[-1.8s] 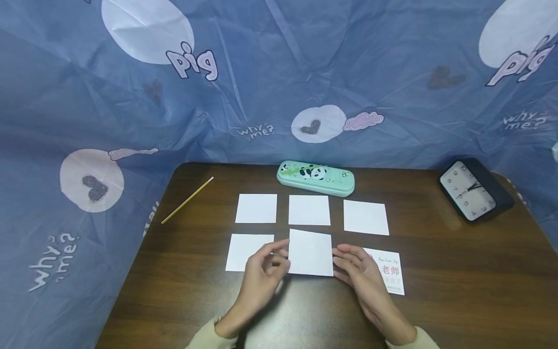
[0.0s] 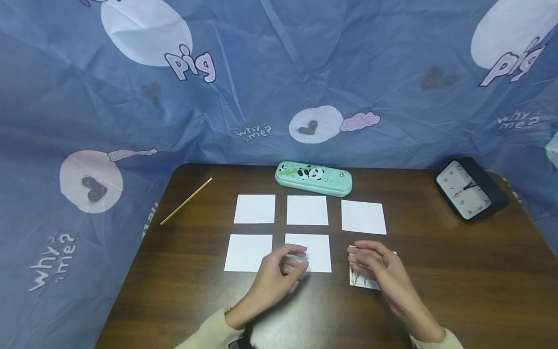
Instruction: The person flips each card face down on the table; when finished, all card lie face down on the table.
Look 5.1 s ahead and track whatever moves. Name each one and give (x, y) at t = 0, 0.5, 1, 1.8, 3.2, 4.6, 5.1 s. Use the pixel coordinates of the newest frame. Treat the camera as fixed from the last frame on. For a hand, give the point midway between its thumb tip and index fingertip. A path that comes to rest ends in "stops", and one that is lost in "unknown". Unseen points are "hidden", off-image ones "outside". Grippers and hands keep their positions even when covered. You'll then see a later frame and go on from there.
pink flower greeting card with white back: (375, 269) (375, 269) (375, 269) (373, 268) (367, 259) stops
left hand: (303, 254) (334, 261) (344, 259) (349, 262) (363, 260) (343, 259) (344, 259)
right hand: (350, 243) (384, 252) (396, 263) (393, 263) (365, 257) (383, 259) (384, 257)

